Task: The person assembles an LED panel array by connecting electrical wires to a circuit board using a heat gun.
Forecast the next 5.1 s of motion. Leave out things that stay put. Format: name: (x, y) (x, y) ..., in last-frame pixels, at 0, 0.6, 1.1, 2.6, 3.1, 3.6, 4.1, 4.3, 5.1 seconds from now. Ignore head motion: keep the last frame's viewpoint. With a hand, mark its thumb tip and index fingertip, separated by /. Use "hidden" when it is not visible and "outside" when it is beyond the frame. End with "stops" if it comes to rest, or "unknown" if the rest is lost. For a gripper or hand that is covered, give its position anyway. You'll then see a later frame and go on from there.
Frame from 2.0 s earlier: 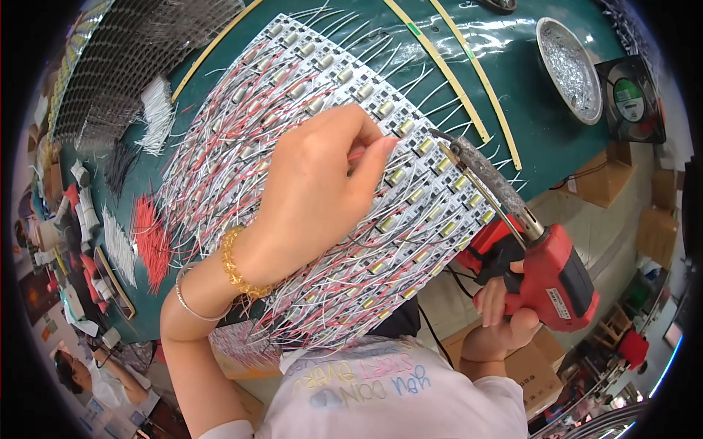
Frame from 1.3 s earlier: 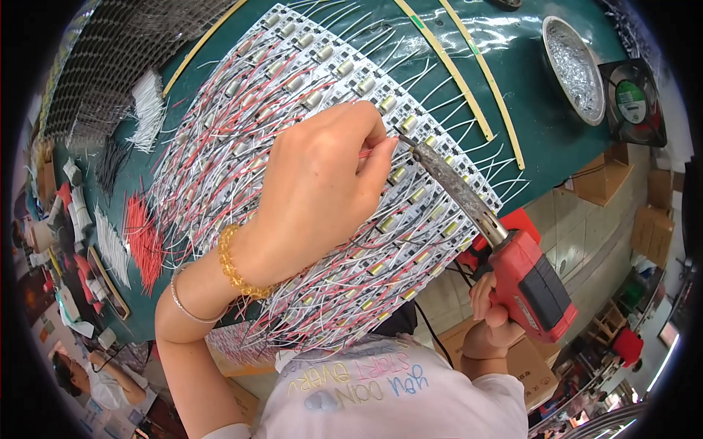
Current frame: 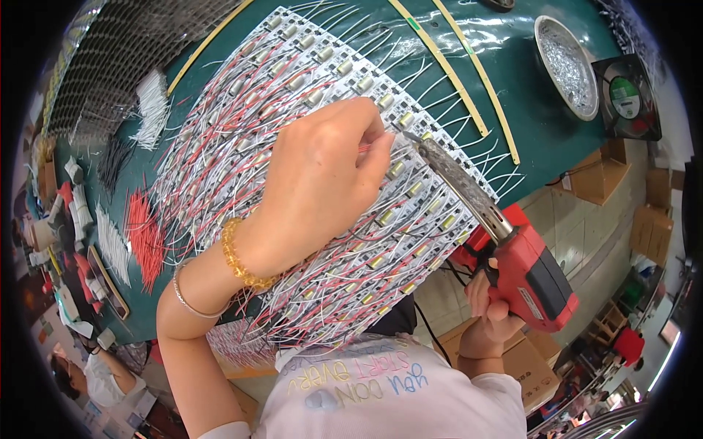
red soldering gun: (518, 250) (580, 265) (624, 243) (533, 277) (552, 284) (532, 286) (537, 277) (541, 283) (553, 254)
small bunch of red wires: (365, 148) (364, 148) (333, 154) (387, 168) (321, 184) (426, 175) (426, 176) hidden hidden
left hand: (388, 139)/(369, 141) (388, 140)/(372, 143) (312, 155)/(304, 157) (404, 158)/(389, 161) (317, 184)/(315, 175) (416, 181)/(408, 182) (419, 182)/(408, 184) (421, 180)/(411, 182) (137, 212)/(129, 199)
right hand: (496, 317)/(499, 252) (543, 325)/(551, 251) (594, 285)/(596, 231) (520, 339)/(509, 265) (538, 346)/(518, 277) (516, 351)/(504, 282) (519, 340)/(508, 274) (525, 343)/(515, 270) (538, 307)/(522, 245)

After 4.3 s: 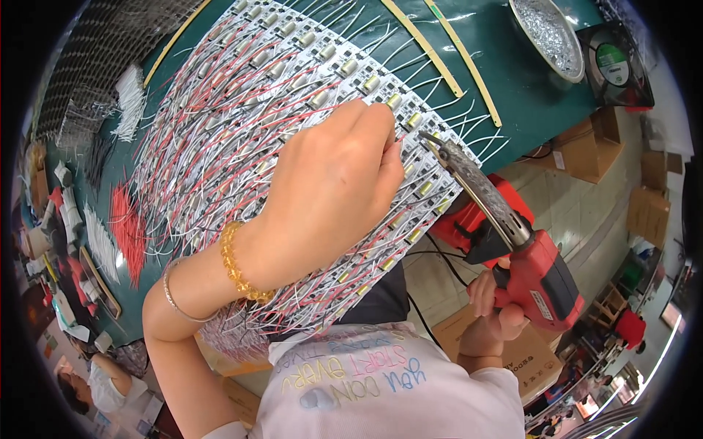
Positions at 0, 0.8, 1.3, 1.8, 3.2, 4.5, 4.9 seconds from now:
red soldering gun: (533, 256) (544, 222) (544, 222) (567, 245) (530, 270) (534, 282) (542, 289)
small bunch of red wires: hidden (115, 206) (97, 200) (327, 170) (399, 164) hidden (418, 163)
left hand: (387, 148)/(375, 150) (119, 211)/(111, 199) (94, 214)/(93, 214) (282, 183)/(283, 176) (393, 174)/(374, 182) unknown
right hand: (520, 322)/(503, 244) (531, 281)/(508, 216) (526, 285)/(501, 221) (546, 308)/(523, 242) (513, 334)/(500, 254) (517, 343)/(504, 277) (520, 345)/(510, 276)

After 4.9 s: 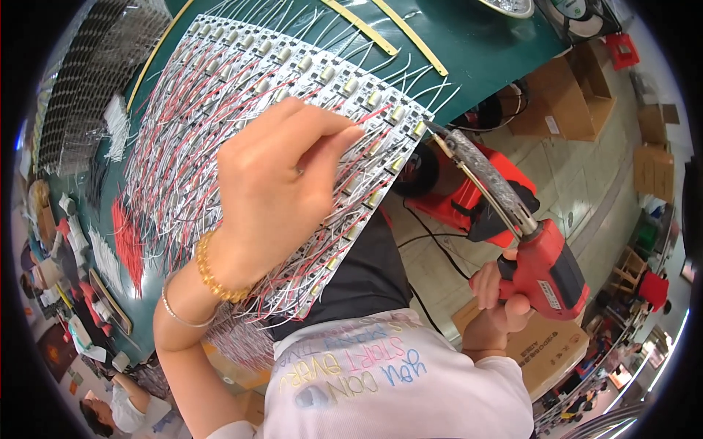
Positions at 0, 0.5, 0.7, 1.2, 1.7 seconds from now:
red soldering gun: (540, 246) (533, 254) (524, 250) (520, 249) (517, 252)
small bunch of red wires: (360, 123) (396, 160) (395, 155) stops
left hand: (350, 140)/(342, 145) (392, 169)/(375, 179) (388, 161)/(369, 172) stops
right hand: (525, 313)/(504, 237) (514, 319)/(502, 249) (514, 320)/(493, 254) (509, 313)/(491, 252) (513, 311)/(493, 260)

